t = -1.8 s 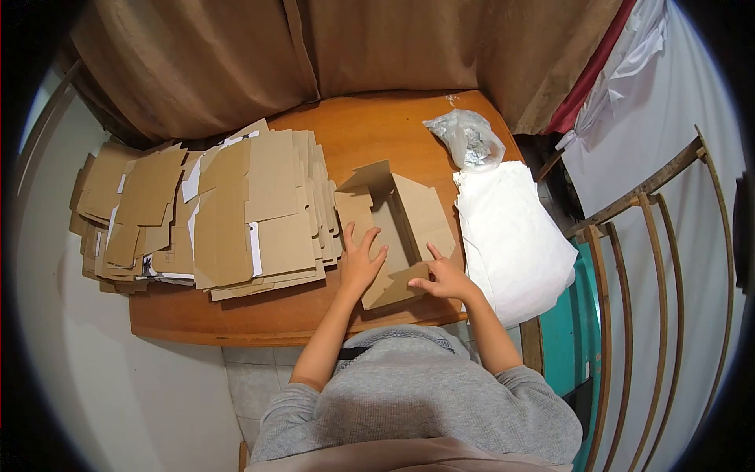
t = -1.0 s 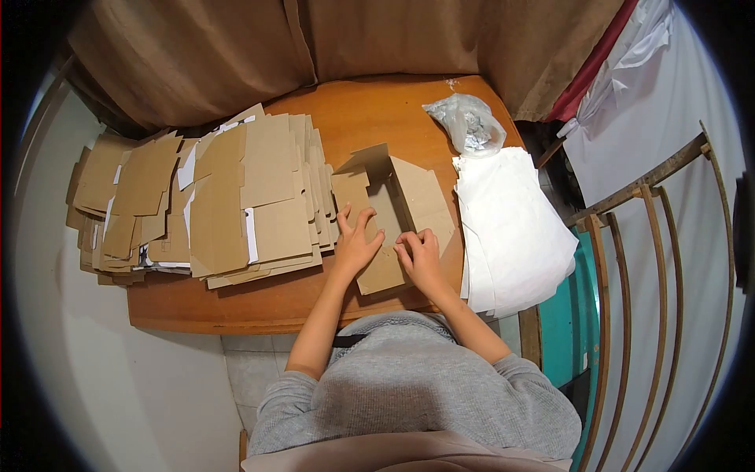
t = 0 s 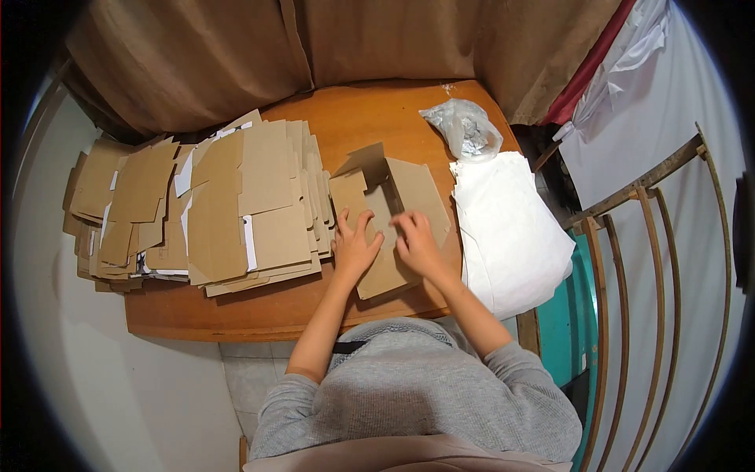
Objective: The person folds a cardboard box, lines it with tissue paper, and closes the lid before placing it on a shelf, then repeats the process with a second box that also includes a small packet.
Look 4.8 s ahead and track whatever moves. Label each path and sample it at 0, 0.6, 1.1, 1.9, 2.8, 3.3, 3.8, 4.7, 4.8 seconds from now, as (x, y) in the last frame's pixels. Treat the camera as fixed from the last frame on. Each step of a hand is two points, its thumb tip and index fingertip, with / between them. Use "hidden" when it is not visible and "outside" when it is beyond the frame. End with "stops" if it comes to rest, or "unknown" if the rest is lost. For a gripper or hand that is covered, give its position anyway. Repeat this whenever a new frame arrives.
left hand: (380, 236)/(368, 214) (369, 209)/(340, 186) (367, 207)/(340, 186) (370, 209)/(339, 186) (375, 219)/(342, 195) (377, 224)/(341, 200) (375, 221)/(341, 195) (370, 222)/(333, 207) (370, 231)/(338, 219)
right hand: (400, 236)/(394, 223) (371, 168)/(359, 159) (382, 189)/(370, 186) (427, 202)/(430, 179) (386, 244)/(382, 220) (386, 251)/(383, 222) (395, 246)/(379, 225) (403, 233)/(417, 213) (408, 234)/(417, 218)

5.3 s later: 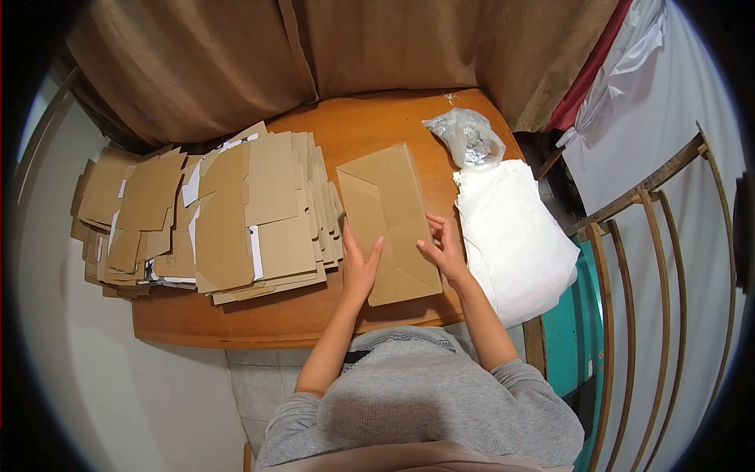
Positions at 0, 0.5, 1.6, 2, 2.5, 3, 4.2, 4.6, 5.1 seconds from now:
brown cardboard box: (388, 224) (392, 201) (385, 212) (385, 218) (383, 219) (395, 223) stops
left hand: (381, 240)/(347, 219) (367, 224)/(363, 212) (352, 265)/(348, 248) (327, 243)/(320, 227) (326, 245)/(322, 233) (340, 249)/(330, 233) (344, 257)/(331, 239) (381, 279)/(367, 256) (483, 293)/(483, 277)
right hand: (419, 241)/(428, 216) (393, 269)/(402, 236) (438, 264)/(432, 252) (453, 226)/(442, 225) (448, 232)/(448, 222) (456, 237)/(459, 225) (460, 237)/(463, 222) (484, 303)/(483, 288) (533, 282)/(530, 270)

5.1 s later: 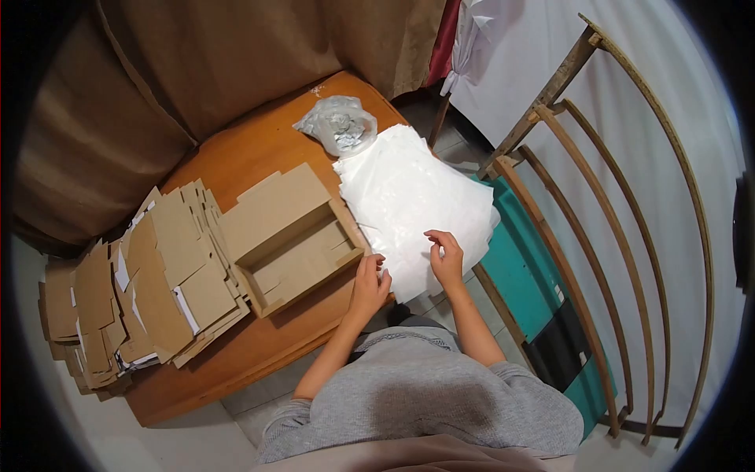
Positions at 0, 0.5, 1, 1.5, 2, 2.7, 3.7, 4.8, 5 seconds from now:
white tissue paper sheet: (415, 212) (423, 215) (421, 220) (425, 210) (417, 211) (386, 230) (285, 245) stops
left hand: (387, 273)/(381, 258) (400, 238)/(375, 231) (387, 222)/(378, 224) (426, 198)/(412, 195) (401, 204)/(398, 195) (346, 236)/(336, 226) (249, 257)/(226, 245) (276, 248)/(260, 225) (278, 248)/(259, 224)
right hand: (438, 244)/(430, 233) (445, 212)/(455, 189) (441, 202)/(445, 197) (428, 194)/(421, 186) (433, 193)/(418, 193) (413, 203)/(409, 200) (313, 221)/(318, 199) (294, 236)/(278, 217) (309, 265)/(304, 252)

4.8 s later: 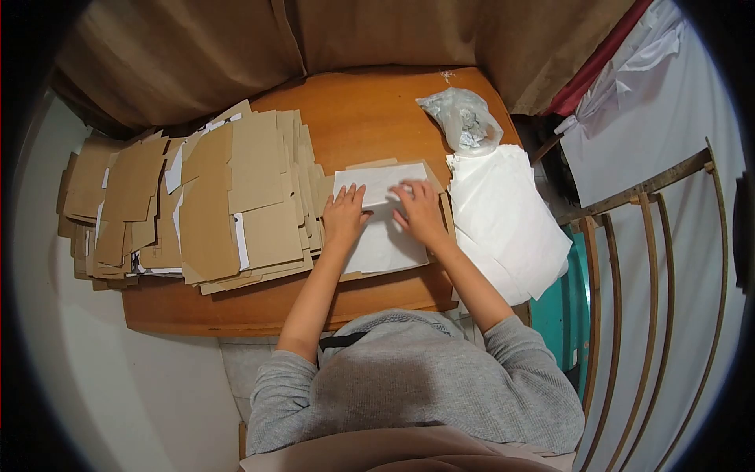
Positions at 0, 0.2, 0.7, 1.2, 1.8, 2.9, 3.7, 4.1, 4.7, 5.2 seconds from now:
left hand: (369, 216)/(361, 187) (370, 216)/(361, 186) (372, 215)/(362, 183) (376, 212)/(375, 184) (358, 206)/(342, 177) (370, 208)/(365, 188) (366, 204)/(366, 191) (375, 224)/(365, 199) (453, 218)/(448, 202) (474, 175)/(470, 172)
right hand: (398, 214)/(392, 190) (397, 247)/(397, 232) (410, 240)/(425, 210) (422, 221)/(409, 210) (417, 193)/(430, 171) (400, 205)/(392, 183) (400, 202)/(393, 187) (448, 237)/(451, 218) (496, 231)/(495, 216) (478, 147)/(475, 137)

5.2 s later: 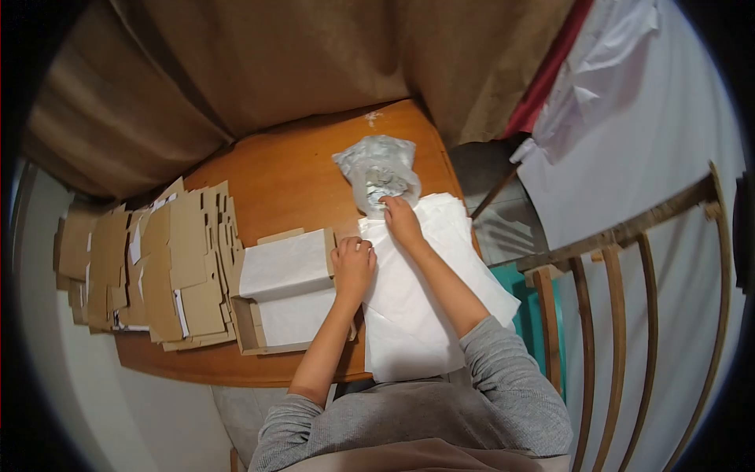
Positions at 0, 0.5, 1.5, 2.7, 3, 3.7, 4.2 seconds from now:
brown cardboard box: (289, 294) (289, 294) (292, 295) (267, 321) (272, 323) (287, 312) (288, 314)
small white packet: hidden (381, 195) (307, 329) (307, 329) (307, 329) hidden hidden
left hand: (372, 249)/(369, 245) (368, 245)/(364, 240) (230, 283)/(221, 277) (237, 303)/(234, 286) (256, 336)/(254, 330) (274, 351)/(274, 347) (276, 354)/(274, 347)
right hand: (386, 209)/(381, 199) (381, 197)/(378, 190) (327, 246)/(343, 233) (298, 281)/(310, 269) (297, 328)/(315, 313) (319, 345)/(317, 331) (312, 350)/(308, 337)

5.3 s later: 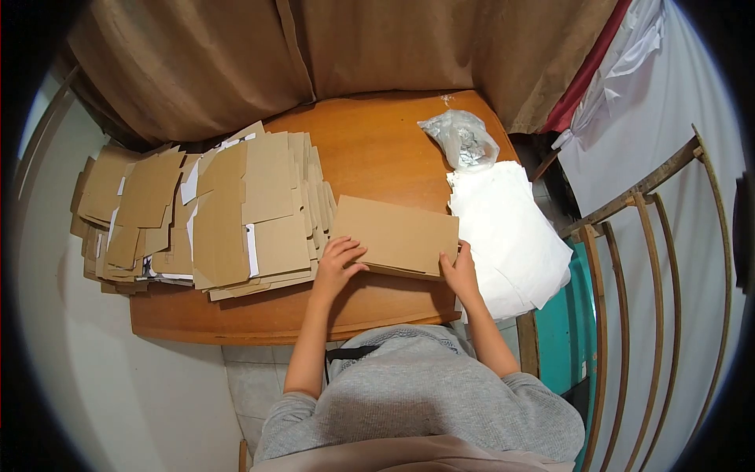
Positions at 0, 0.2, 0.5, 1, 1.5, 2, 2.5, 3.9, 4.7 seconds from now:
brown cardboard box: (393, 237) (393, 233) (395, 232) (393, 232) (397, 248) (395, 248) (396, 248) (263, 409) (110, 454)
left hand: (367, 268)/(362, 249) (364, 260)/(364, 245) (371, 262)/(369, 248) (360, 243)/(352, 232) (376, 252)/(360, 228) (370, 246)/(347, 232) (376, 265)/(363, 251) (315, 446)/(258, 437) outside
right hand: (443, 251)/(458, 238) (438, 253)/(455, 236) (439, 227)/(459, 201) (442, 239)/(454, 231) (412, 246)/(419, 239) (416, 239)/(417, 233) (415, 241)/(415, 231) (356, 417)/(299, 370) (164, 460)/(106, 411)

